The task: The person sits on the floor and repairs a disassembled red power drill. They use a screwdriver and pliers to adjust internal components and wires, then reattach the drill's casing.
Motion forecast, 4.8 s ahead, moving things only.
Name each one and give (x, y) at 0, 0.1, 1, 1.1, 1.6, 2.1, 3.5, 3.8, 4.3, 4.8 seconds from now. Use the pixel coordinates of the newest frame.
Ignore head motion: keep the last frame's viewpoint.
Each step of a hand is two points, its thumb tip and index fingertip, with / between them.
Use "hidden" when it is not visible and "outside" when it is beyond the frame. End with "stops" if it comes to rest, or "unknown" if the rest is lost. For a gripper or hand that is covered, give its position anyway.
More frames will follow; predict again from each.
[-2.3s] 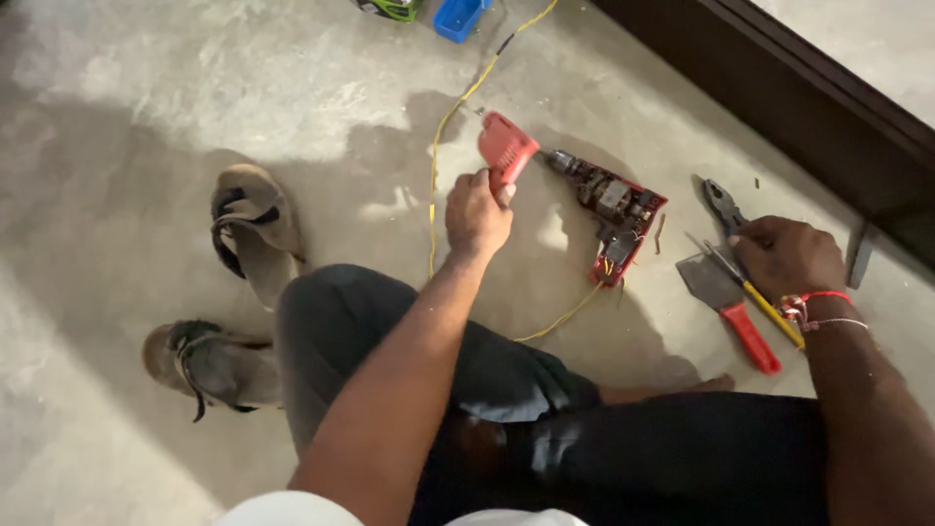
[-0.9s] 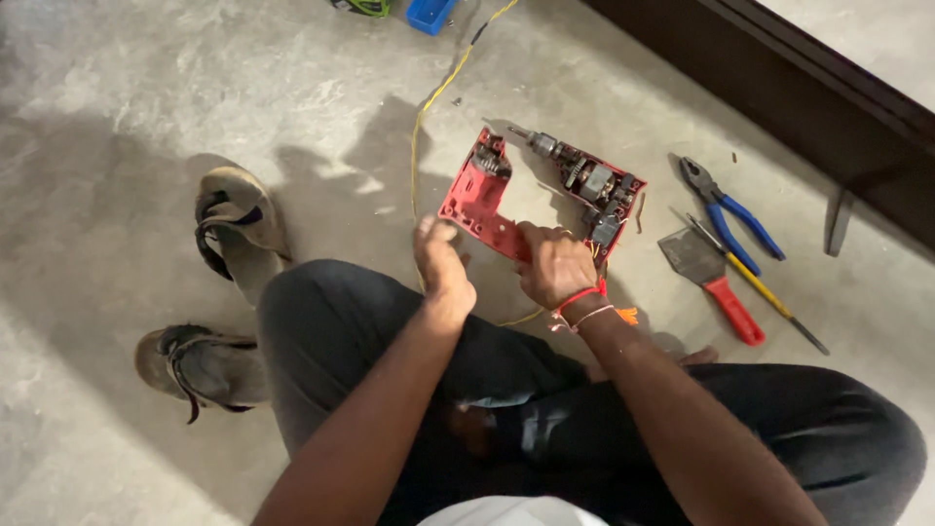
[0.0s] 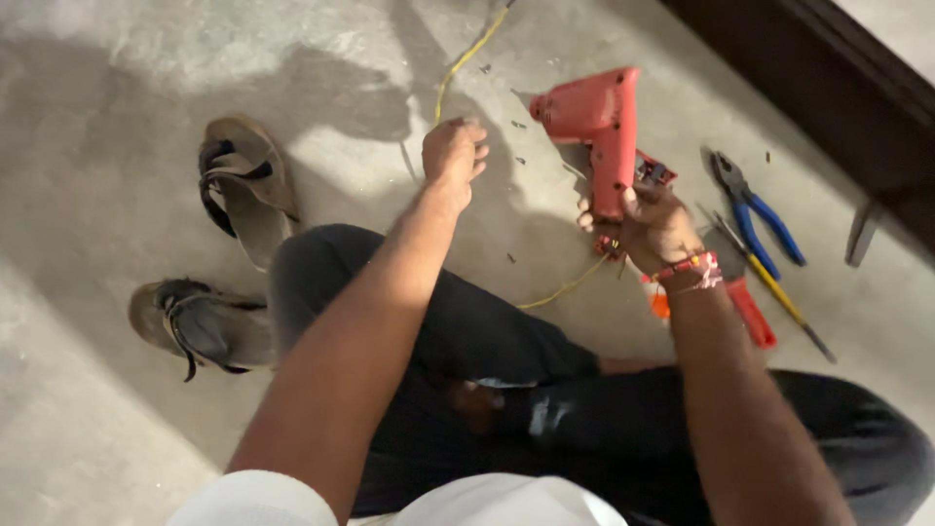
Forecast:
red drill casing half: (599, 124) (576, 132) (493, 132) (494, 127) (418, 68) (349, 51) (301, 34) (269, 34) (299, 41) (471, 150)
red drill body with motor and chuck: (647, 175) (647, 175) (624, 220) (625, 221) (609, 239) stops
left hand: (475, 126)/(476, 122) (491, 122)/(502, 128) (457, 98)/(488, 98) (460, 91)/(487, 88) (344, 32)/(390, 25) (270, 23)/outside (211, 25)/outside (180, 25)/outside (232, 29)/outside (398, 135)/(472, 95)
right hand: (617, 190)/(591, 184) (588, 215)/(579, 200) (603, 272)/(662, 212) (605, 276)/(665, 217) (657, 154)/(671, 162) (538, 171)/(537, 164) (540, 137)/(553, 117) (563, 145)/(569, 142) (498, 77)/(491, 72) (674, 247)/(673, 221)

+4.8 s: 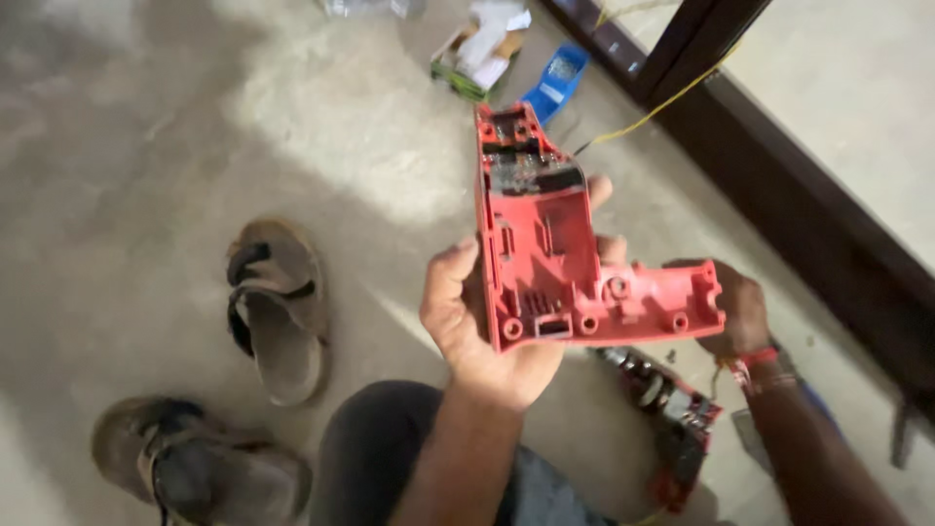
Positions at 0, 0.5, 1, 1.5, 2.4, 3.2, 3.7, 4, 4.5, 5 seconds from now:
red drill casing half: (552, 256) (800, 388) (912, 287) (797, 315) (728, 325) (694, 321) (692, 322) (690, 322) (684, 316) (678, 319)
red drill body with motor and chuck: (672, 405) (672, 405) (672, 405) (672, 405) (672, 405) (711, 362) (710, 361) (708, 359) (698, 352) (692, 353)
left hand: (461, 238)/(547, 191) (718, 348)/(772, 283) (777, 288)/(727, 203) (737, 330)/(809, 270) (684, 319)/(735, 277) (645, 317)/(697, 282) (642, 320)/(693, 281) (641, 316)/(691, 283) (645, 331)/(690, 283) (678, 315)/(676, 280)
right hand: (684, 296)/(678, 268) (878, 489)/(926, 443) (905, 376)/(920, 353) (825, 357)/(809, 347) (745, 358)/(749, 336) (710, 357)/(718, 336) (706, 360)/(714, 337) (702, 360)/(710, 338) (693, 348)/(692, 338) (689, 335)/(685, 339)

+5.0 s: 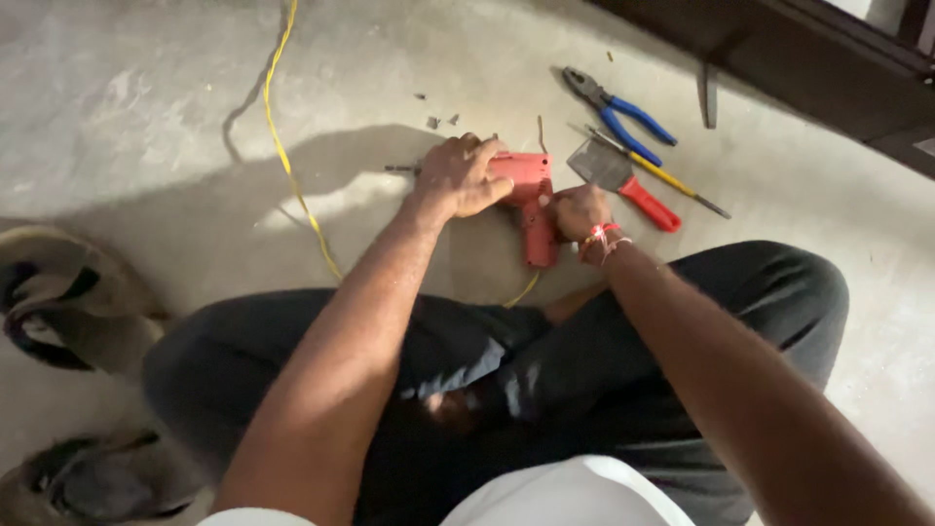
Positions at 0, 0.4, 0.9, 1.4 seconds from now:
left hand: (504, 174)/(497, 145) (514, 156)/(490, 156) (507, 148)/(488, 154) (504, 139)/(481, 157)
right hand: (543, 193)/(548, 200) (537, 203)/(542, 204) (523, 219)/(538, 221) (518, 224)/(526, 234)

